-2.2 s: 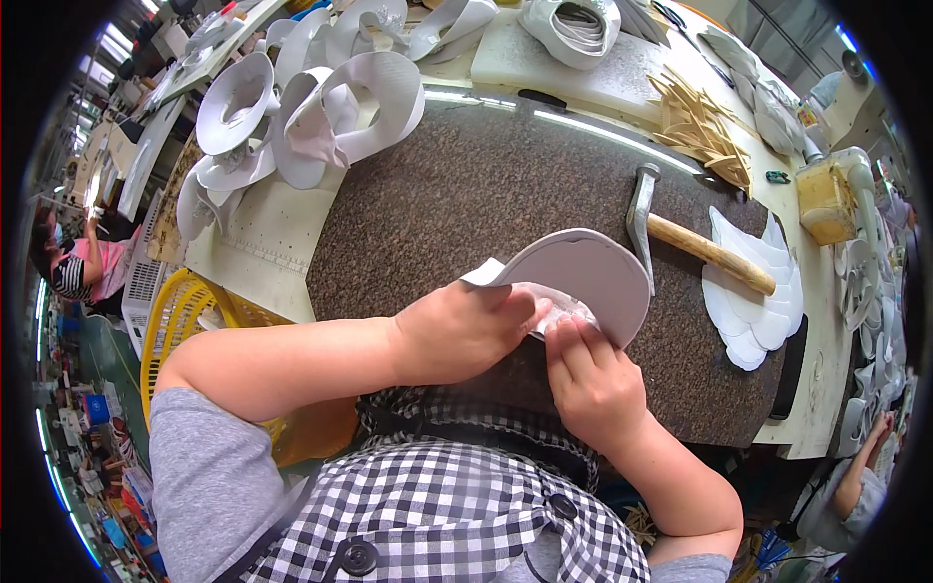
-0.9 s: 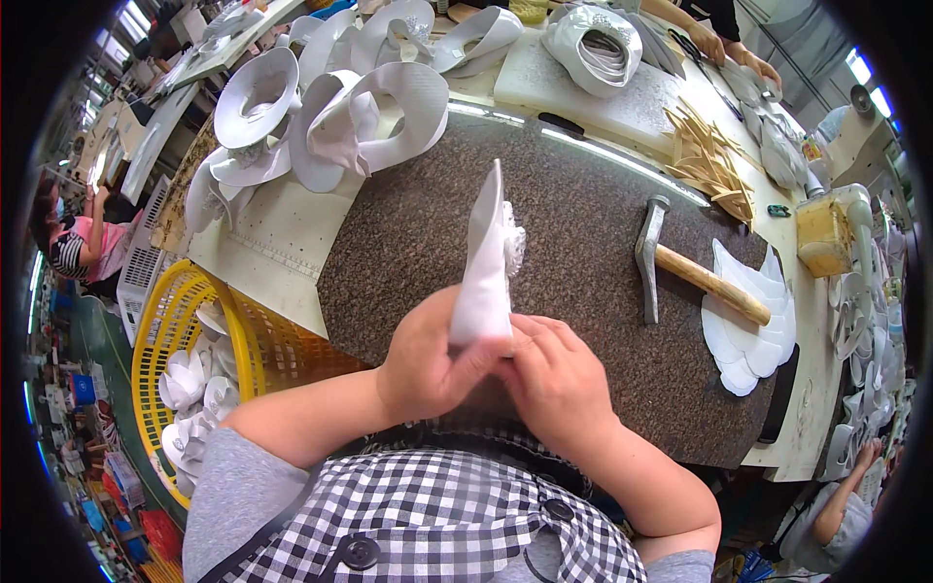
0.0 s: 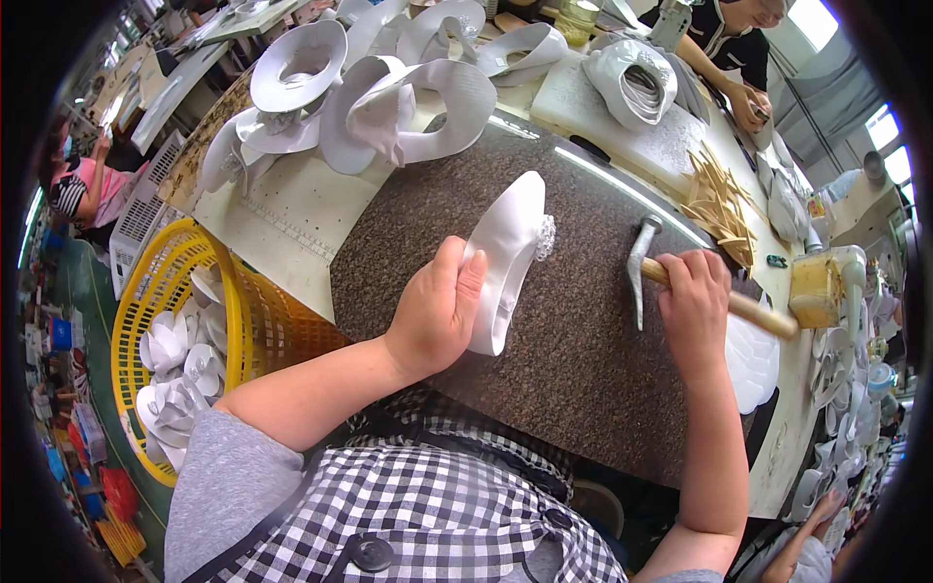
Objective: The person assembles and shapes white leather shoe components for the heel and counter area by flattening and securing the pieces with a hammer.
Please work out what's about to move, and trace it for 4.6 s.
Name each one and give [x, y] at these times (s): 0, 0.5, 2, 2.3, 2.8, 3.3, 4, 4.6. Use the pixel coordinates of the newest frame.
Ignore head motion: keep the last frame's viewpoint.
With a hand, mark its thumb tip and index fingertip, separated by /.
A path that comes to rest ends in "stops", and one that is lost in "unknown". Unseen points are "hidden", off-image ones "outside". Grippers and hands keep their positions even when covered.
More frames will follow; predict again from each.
white shoe upper with bow: [506, 259] [498, 251] [497, 283] [551, 240] [535, 301] [464, 332] [449, 330] [465, 273]
wooden-handled hammer: [685, 283] [592, 342] [573, 361] [610, 311] [589, 366] [572, 384] [590, 366] [561, 323]
left hand: [477, 263]/[469, 272] [481, 268]/[468, 274] [533, 217]/[510, 233] [539, 233]/[529, 225] [494, 322]/[491, 300] [407, 401]/[415, 376] [416, 388]/[438, 362] [447, 244]/[464, 246]
right hand: [672, 287]/[669, 261] [587, 370]/[604, 353] [565, 388]/[588, 382] [611, 348]/[632, 351] [574, 388]/[598, 387] [557, 410]/[582, 399] [569, 397]/[587, 391] [549, 343]/[576, 342]

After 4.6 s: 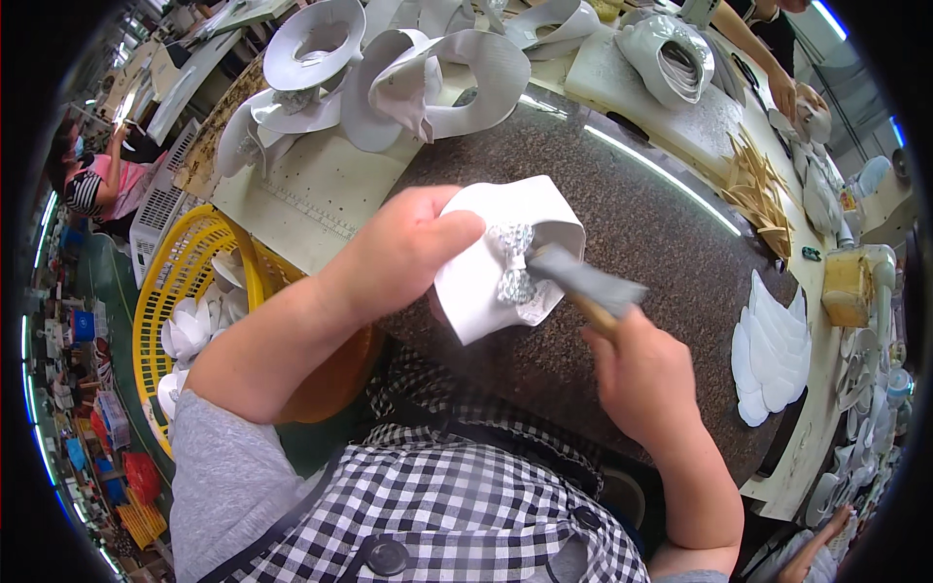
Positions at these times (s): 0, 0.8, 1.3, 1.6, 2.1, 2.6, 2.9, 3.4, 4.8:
white shoe upper with bow: [503, 259] [475, 225] [495, 221] [692, 61] [666, 49] [662, 51] stops
wooden-handled hammer: [601, 312] [667, 365] stops
white shoe upper with loose lining: [450, 83] [450, 83] [450, 83] [450, 83] [450, 83] [450, 83] [450, 83] [524, 144] [611, 210]
left hand: [481, 226]/[498, 227] [450, 162]/[460, 169] [424, 137]/[437, 143] [452, 300]/[449, 294] [460, 315]/[457, 303] [468, 305]/[463, 298] [468, 306]/[463, 301] [446, 229]/[478, 234] [589, 225]/[604, 184]
right hand: [587, 332]/[614, 332] [665, 386]/[689, 371] [574, 322]/[562, 291] [658, 127]/[671, 100] [653, 97]/[655, 64] [650, 118]/[657, 73] [513, 141]/[487, 105] [575, 203]/[560, 171] [716, 259]/[692, 245]

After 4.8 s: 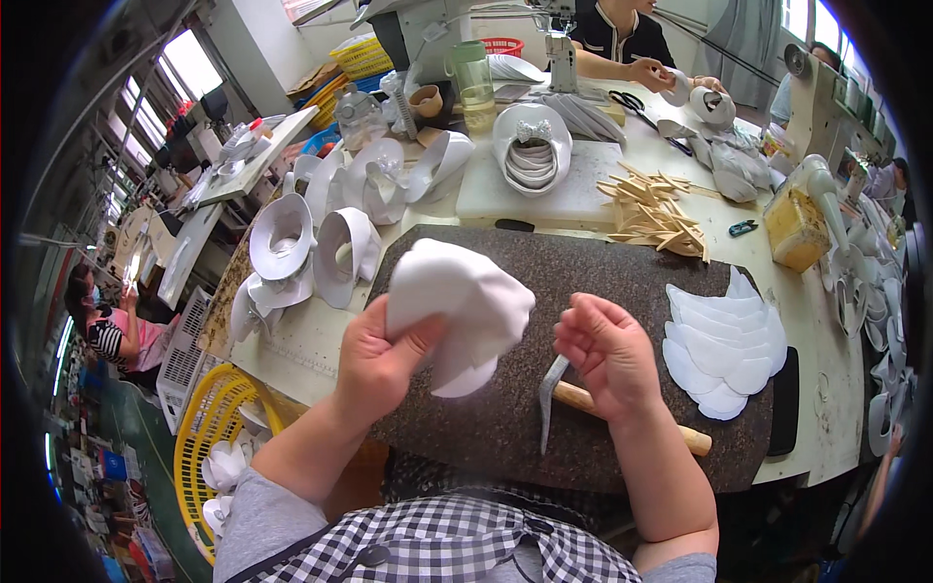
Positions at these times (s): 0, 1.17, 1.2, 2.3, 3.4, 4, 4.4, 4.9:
white shoe upper with loose lining: [459, 310] [471, 278] [470, 278] [466, 291] stops
white crescent-shaped stiffener: hidden hidden hidden [711, 355] [798, 312] [538, 343] [471, 334] [473, 340]
left hand: [438, 327]/[447, 296] [446, 319]/[456, 315] [447, 319]/[457, 314] [468, 358]/[477, 334] [671, 404]/[683, 359] [445, 362]/[444, 339] [446, 349]/[440, 304] [449, 340]/[439, 310]
right hand: [579, 304]/[563, 302] [532, 252]/[532, 250] [523, 269]/[529, 259] [709, 376]/[713, 365] [810, 338]/[805, 328] [575, 347]/[569, 319] [492, 331]/[495, 318] [499, 338]/[503, 330]

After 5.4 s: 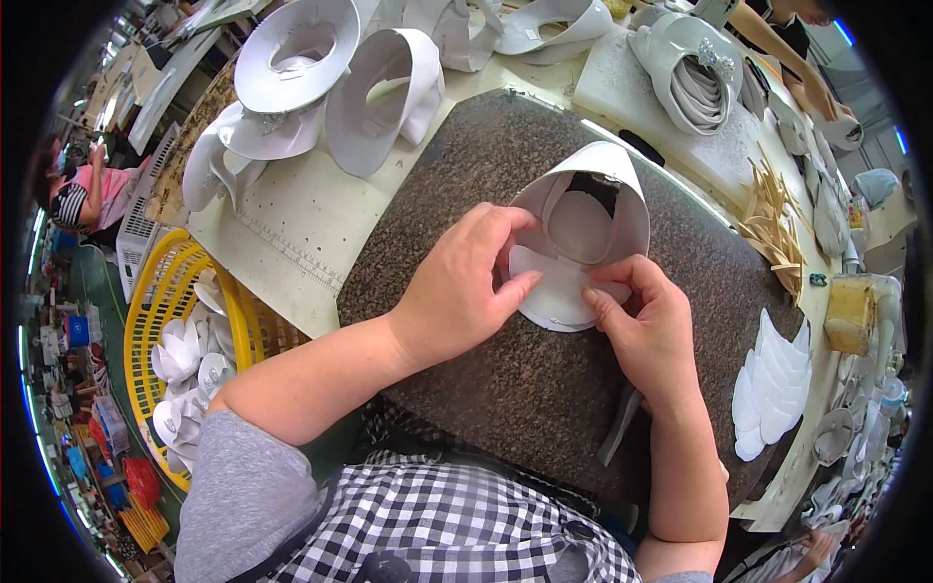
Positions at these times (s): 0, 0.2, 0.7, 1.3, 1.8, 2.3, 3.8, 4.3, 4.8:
white shoe upper with loose lining: [580, 227] [573, 230] [574, 233] [584, 225] [613, 310] [586, 303] [584, 261] [633, 247] [633, 247]
white crescent-shaped stiffener: [560, 290] [554, 288] [559, 287] [565, 281] [658, 238] [639, 247] [614, 200] [657, 197] [657, 197]
thin tan strip: hidden hidden hidden hidden hidden hidden [796, 275] [780, 302] [697, 378]
left hand: [526, 281]/[530, 224] [511, 279]/[514, 207] [545, 385]/[566, 318] [506, 338]/[495, 262] [617, 246]/[630, 213] [608, 326]/[630, 260] [531, 363]/[540, 352] [628, 434]/[675, 378] [543, 390]/[592, 361]
right hand: [591, 296]/[599, 285] [589, 296]/[597, 285] [612, 284]/[609, 271] [626, 279]/[635, 262] [583, 440]/[592, 425] [584, 384]/[572, 346] [795, 288]/[801, 278] [794, 298]/[775, 285] [709, 399]/[705, 359]

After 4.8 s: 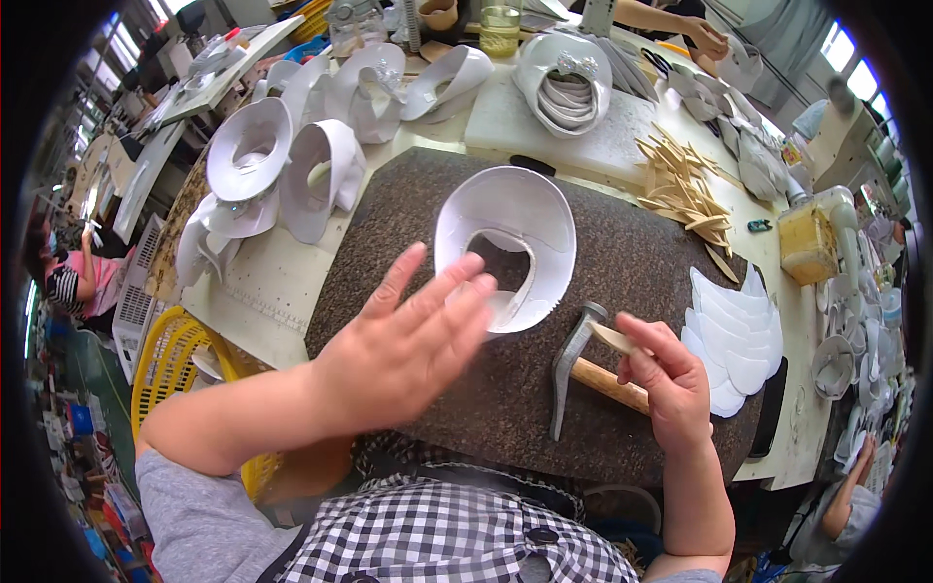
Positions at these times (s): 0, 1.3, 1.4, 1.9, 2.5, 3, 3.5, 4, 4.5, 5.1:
white shoe upper with loose lining: [506, 248] [499, 310] [499, 305] [504, 298] [507, 316] [514, 308] [452, 349] [459, 338] [455, 343] [551, 243]
white crescent-shaped stiffener: [513, 198] [527, 291] [527, 284] [536, 274] [555, 308] [563, 304] hidden hidden hidden hidden
thin tan strip: [615, 340] [469, 352] [468, 350] hidden hidden [496, 335] hidden hidden hidden hidden
left hand: [454, 370]/[483, 336] [449, 424]/[453, 389] [449, 424]/[453, 389] [468, 414]/[467, 383] [482, 409]/[479, 373] [493, 407]/[491, 370] [442, 438]/[451, 408] [445, 443]/[450, 408] [442, 433]/[442, 402] [450, 297]/[435, 236]
right hand: [633, 356]/[620, 321] [484, 349]/[490, 341] [482, 346]/[490, 339] [490, 353]/[490, 341] [513, 365]/[504, 333] [523, 390]/[508, 344] [476, 392]/[466, 368] [476, 376]/[469, 363] [484, 390]/[459, 362] [527, 323]/[531, 295]

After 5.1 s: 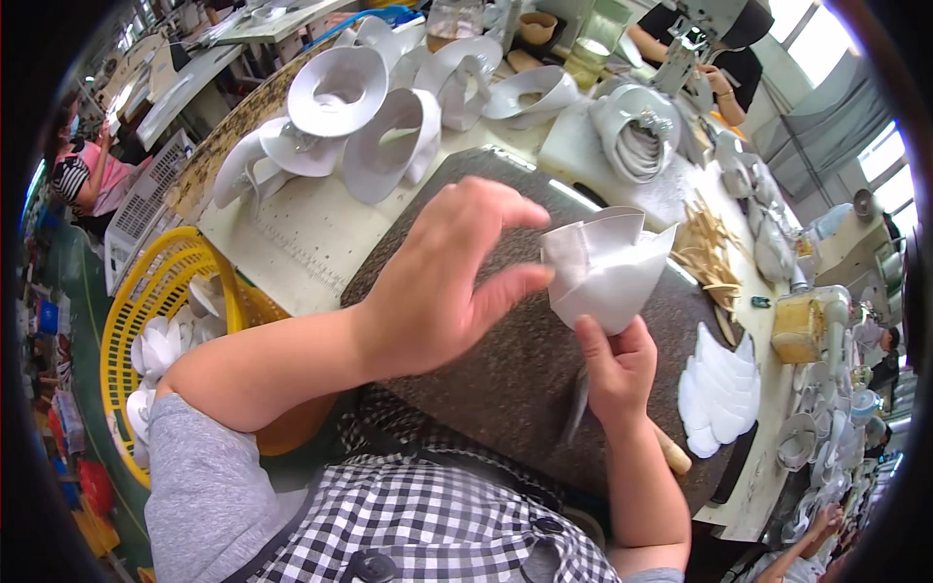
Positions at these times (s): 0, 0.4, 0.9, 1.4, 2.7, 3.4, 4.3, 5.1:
white shoe upper with loose lining: [605, 268] [631, 303] [647, 299] [645, 302] [593, 298] [601, 306] [598, 306] [632, 315]
left hand: [545, 290]/[548, 234] [648, 273]/[625, 281] [623, 249]/[606, 233] [605, 346]/[618, 320] [536, 346]/[555, 336] [561, 364]/[574, 335] [561, 370]/[552, 356] [631, 307]/[617, 304]
right hand: [570, 331]/[578, 308] [612, 349]/[617, 307] [644, 346]/[648, 307] [642, 353]/[638, 321] [586, 351]/[584, 333] [589, 351]/[594, 328] [569, 361]/[586, 334] [640, 351]/[627, 317]

